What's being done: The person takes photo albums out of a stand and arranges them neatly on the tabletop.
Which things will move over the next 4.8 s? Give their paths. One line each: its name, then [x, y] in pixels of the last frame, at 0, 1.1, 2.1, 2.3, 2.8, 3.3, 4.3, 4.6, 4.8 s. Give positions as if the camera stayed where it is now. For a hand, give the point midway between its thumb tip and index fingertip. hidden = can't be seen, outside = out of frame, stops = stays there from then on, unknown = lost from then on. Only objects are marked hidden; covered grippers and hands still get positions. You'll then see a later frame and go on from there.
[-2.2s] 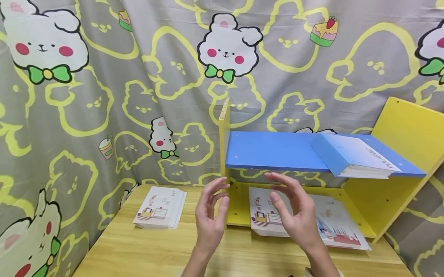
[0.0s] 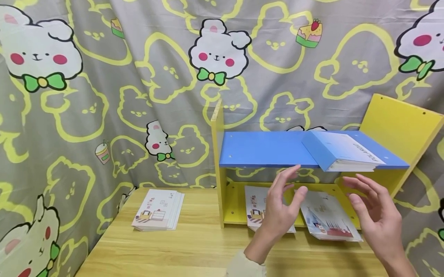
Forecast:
blue and white Polaroid photo album: [341, 150] [341, 150] [339, 148] [338, 149] [343, 152] [344, 154] [357, 157] [362, 159] [364, 161]
left hand: [304, 178] [321, 158] [326, 145] [329, 146] [335, 150] [336, 155] [339, 168] [341, 172] [341, 176]
right hand: [359, 188] [384, 167] [376, 157] [376, 157] [381, 162] [382, 169] [394, 183] [399, 186] [400, 189]

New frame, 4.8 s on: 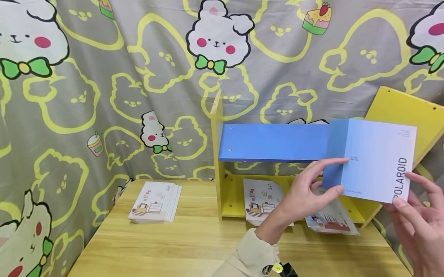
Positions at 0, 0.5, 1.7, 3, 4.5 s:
blue and white Polaroid photo album: [374, 160] [374, 166] [359, 175] [330, 180] [306, 186]
left hand: [348, 175] [344, 183] [329, 194] [307, 199] [284, 204]
right hand: [408, 189] [404, 193] [385, 202] [357, 204] [331, 206]

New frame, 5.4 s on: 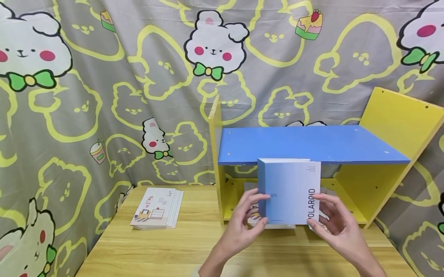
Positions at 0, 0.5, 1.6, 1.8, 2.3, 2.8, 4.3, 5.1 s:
blue and white Polaroid photo album: [289, 192] [281, 196] [262, 202] [259, 203] [248, 205] [235, 205] [202, 202] [192, 198]
left hand: [270, 210] [262, 213] [244, 221] [241, 222] [230, 224] [218, 226] [180, 220] [172, 215]
right hand: [315, 211] [307, 213] [285, 218] [282, 220] [269, 222] [256, 222] [219, 219] [210, 213]

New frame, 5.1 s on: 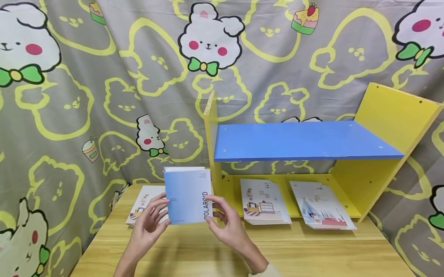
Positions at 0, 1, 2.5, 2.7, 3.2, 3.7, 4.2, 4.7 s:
left hand: [167, 213] [168, 207] [169, 201] [170, 202] [171, 203] [172, 204] stops
right hand: [206, 211] [204, 204] [204, 201] [203, 201] [203, 203] [202, 204] stops

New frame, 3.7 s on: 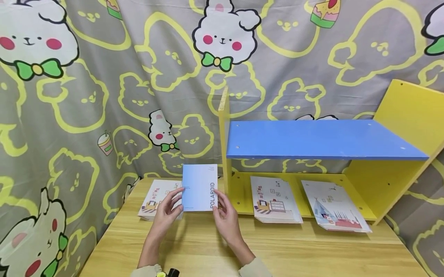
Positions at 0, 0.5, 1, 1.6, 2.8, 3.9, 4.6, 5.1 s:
blue and white Polaroid photo album: [200, 188] [200, 189] [201, 191] [201, 193] [201, 198] [203, 199] stops
left hand: [183, 199] [183, 200] [184, 202] [184, 203] [186, 207] stops
right hand: [213, 200] [213, 201] [213, 203] [215, 205] [215, 209] [216, 210] stops

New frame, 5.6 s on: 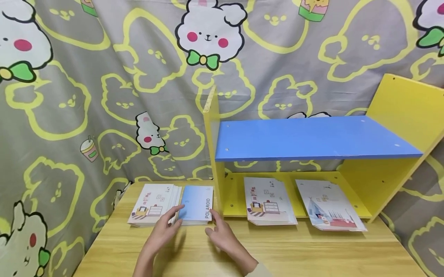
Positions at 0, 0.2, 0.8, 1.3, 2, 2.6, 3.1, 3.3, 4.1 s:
left hand: [182, 214] [185, 216] [191, 217] [204, 219] [218, 219] [224, 213] [237, 214] [240, 212] [248, 210]
right hand: [208, 220] [210, 221] [218, 221] [227, 222] [244, 218] [264, 217] [280, 215] [285, 215] [287, 216]

